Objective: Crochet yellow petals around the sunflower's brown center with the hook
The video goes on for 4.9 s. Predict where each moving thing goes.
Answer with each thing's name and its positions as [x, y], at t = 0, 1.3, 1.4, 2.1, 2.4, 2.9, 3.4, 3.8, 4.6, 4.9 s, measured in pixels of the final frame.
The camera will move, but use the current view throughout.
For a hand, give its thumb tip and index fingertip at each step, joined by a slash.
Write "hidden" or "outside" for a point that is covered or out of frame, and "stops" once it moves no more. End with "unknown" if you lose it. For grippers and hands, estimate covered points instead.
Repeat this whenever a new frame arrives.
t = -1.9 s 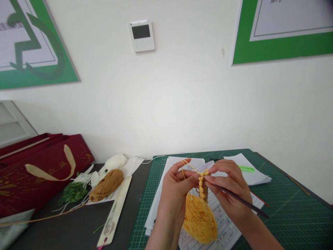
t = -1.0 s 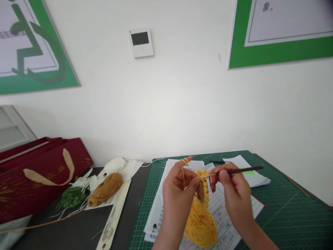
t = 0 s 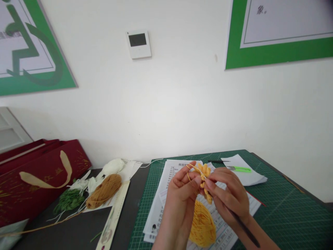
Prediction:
dark-handled crochet hook: [232, 212] [244, 178] [241, 170] [232, 176] [232, 178] [233, 173] [232, 166] [236, 166] stops
crocheted sunflower with brown center: [206, 183] [210, 189] [209, 198] [212, 198] [209, 201] [217, 198] [207, 193] [207, 194] [205, 194] [203, 194]
left hand: [204, 178]/[196, 163] [207, 183]/[203, 164] [206, 182]/[203, 166] [208, 184]/[202, 164] [208, 183]/[201, 165] [211, 184]/[203, 164] [207, 180]/[201, 167] stops
right hand: [209, 186]/[204, 187] [226, 175]/[224, 177] [232, 171]/[228, 174] [216, 175]/[214, 176] [213, 176]/[212, 176] [215, 174]/[214, 175] [222, 169]/[219, 170] [225, 172]/[221, 172] [224, 171]/[221, 172] [223, 175]/[219, 175]

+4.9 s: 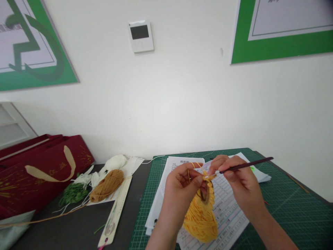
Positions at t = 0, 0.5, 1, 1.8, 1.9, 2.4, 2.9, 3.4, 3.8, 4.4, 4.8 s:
dark-handled crochet hook: [241, 166] [249, 190] [239, 191] [228, 165] [227, 169] [223, 209] [229, 172] [236, 165] [233, 176] [239, 166] [235, 178]
crocheted sunflower with brown center: [206, 191] [206, 190] [208, 184] [204, 183] [204, 187] [202, 175] [209, 183] [214, 195] [211, 187] [213, 202] [214, 189]
left hand: [208, 176]/[204, 166] [208, 176]/[203, 167] [204, 172]/[201, 163] [204, 172]/[202, 169] [204, 171]/[203, 173] [206, 173]/[200, 167] [206, 177]/[200, 158] [206, 183]/[203, 159] [208, 179]/[201, 157] [209, 186]/[208, 164] [211, 181]/[204, 159]
right hand: [227, 172]/[223, 172] [220, 182]/[215, 184] [214, 178]/[213, 179] [217, 163]/[217, 171] [213, 164]/[215, 175] [208, 178]/[202, 183] [215, 172]/[213, 172] [229, 166]/[225, 169] [213, 172]/[217, 177] [232, 165]/[228, 170] [212, 172]/[216, 176]

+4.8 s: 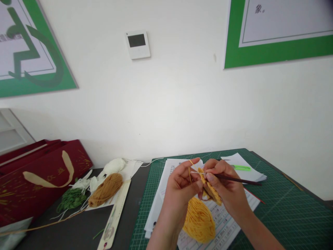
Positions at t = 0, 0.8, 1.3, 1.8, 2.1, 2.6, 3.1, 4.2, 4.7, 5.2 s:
dark-handled crochet hook: [229, 178] [224, 165] [230, 165] [241, 178] [245, 198] [241, 196] [220, 198] [221, 203] [231, 169] [220, 166]
crocheted sunflower with brown center: [210, 189] [203, 187] [202, 187] [202, 187] [203, 188] [204, 185] [196, 168] [199, 178] [203, 197] [199, 198]
left hand: [207, 182]/[200, 161] [201, 177]/[195, 160] [200, 174]/[196, 161] [200, 174]/[197, 163] [202, 175]/[196, 163] [201, 176]/[193, 163] [202, 175]/[193, 161] [201, 176]/[191, 158] [202, 183]/[197, 159] [203, 182]/[197, 161]
right hand: [208, 173]/[212, 177] [215, 167]/[213, 169] [219, 169]/[217, 170] [217, 176]/[214, 177] [215, 185]/[210, 186] [211, 183]/[210, 184] [204, 183]/[205, 189] [203, 182]/[202, 182] [221, 170]/[218, 173] [215, 164]/[213, 171]

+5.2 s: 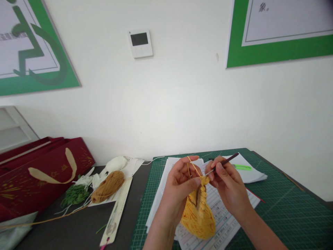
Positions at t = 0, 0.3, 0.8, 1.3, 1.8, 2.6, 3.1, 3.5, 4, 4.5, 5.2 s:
dark-handled crochet hook: [221, 164] [223, 164] [223, 165] [215, 165] [221, 167] [221, 165] [221, 168] [230, 187] [225, 175] [221, 170] [221, 164]
crocheted sunflower with brown center: [200, 194] [202, 198] [200, 198] [198, 191] [210, 200] [212, 199] [207, 193] [202, 190] stops
left hand: [204, 179]/[198, 159] [208, 183]/[198, 160] [210, 188]/[204, 164] [205, 179]/[188, 151] [205, 174]/[184, 149] [207, 177]/[191, 153] [204, 176]/[182, 149] [202, 173]/[175, 147] [201, 173]/[180, 149] [200, 176]/[186, 152] [201, 175]/[189, 156]
right hand: [216, 162]/[213, 169] [217, 163]/[214, 169] [219, 163]/[217, 171] [210, 163]/[211, 174] [208, 167]/[207, 171] [208, 166]/[207, 169] [209, 169]/[209, 172] [205, 177]/[207, 177] [207, 173]/[207, 173] [204, 172]/[202, 173] [213, 166]/[210, 169]

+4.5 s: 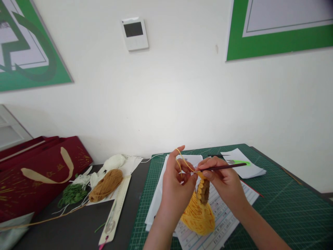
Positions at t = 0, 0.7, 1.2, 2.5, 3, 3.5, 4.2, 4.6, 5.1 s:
dark-handled crochet hook: [221, 167] [220, 161] [232, 162] [237, 188] [219, 196] [233, 190] [221, 198] [226, 164] [225, 190]
crocheted sunflower with brown center: [203, 190] [203, 188] [202, 188] [203, 184] [199, 171] [196, 177] [189, 172] [195, 180] [201, 181]
left hand: [199, 174]/[185, 149] [200, 173]/[187, 153] [199, 172]/[189, 156] [203, 172]/[190, 155] [201, 170]/[184, 154] [196, 170]/[177, 148] [191, 171]/[171, 144] [198, 174]/[175, 146] [202, 173]/[179, 146]
right hand: [203, 170]/[201, 170] [213, 163]/[209, 166] [218, 167]/[214, 167] [209, 178]/[207, 177] [203, 176]/[200, 179] [208, 175]/[205, 176] [201, 179]/[195, 180] [213, 163]/[209, 169] [201, 176]/[203, 180]

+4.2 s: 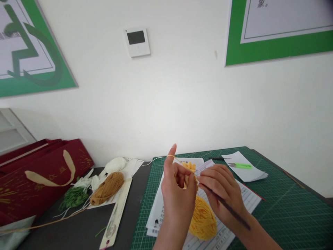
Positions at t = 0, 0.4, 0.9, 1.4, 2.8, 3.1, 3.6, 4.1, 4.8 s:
dark-handled crochet hook: [222, 201] [227, 167] [226, 193] [221, 174] [219, 169] [227, 164] [239, 170] [239, 170] [242, 174]
crocheted sunflower with brown center: [190, 175] [196, 183] [202, 184] [210, 198] [206, 193] [201, 194] stops
left hand: [192, 174]/[173, 147] [199, 177]/[176, 149] [203, 176]/[180, 149] [207, 184]/[183, 148] [208, 183]/[188, 153] [204, 180]/[190, 157] [205, 182]/[192, 158] [205, 180]/[193, 158] [203, 177]/[192, 158]
right hand: [202, 182]/[196, 183] [214, 166]/[210, 172] [203, 179]/[204, 183] [210, 179]/[206, 180] [207, 170]/[206, 171] [217, 167]/[213, 169] [221, 172]/[217, 172] [221, 172]/[217, 172] [220, 175]/[215, 175]

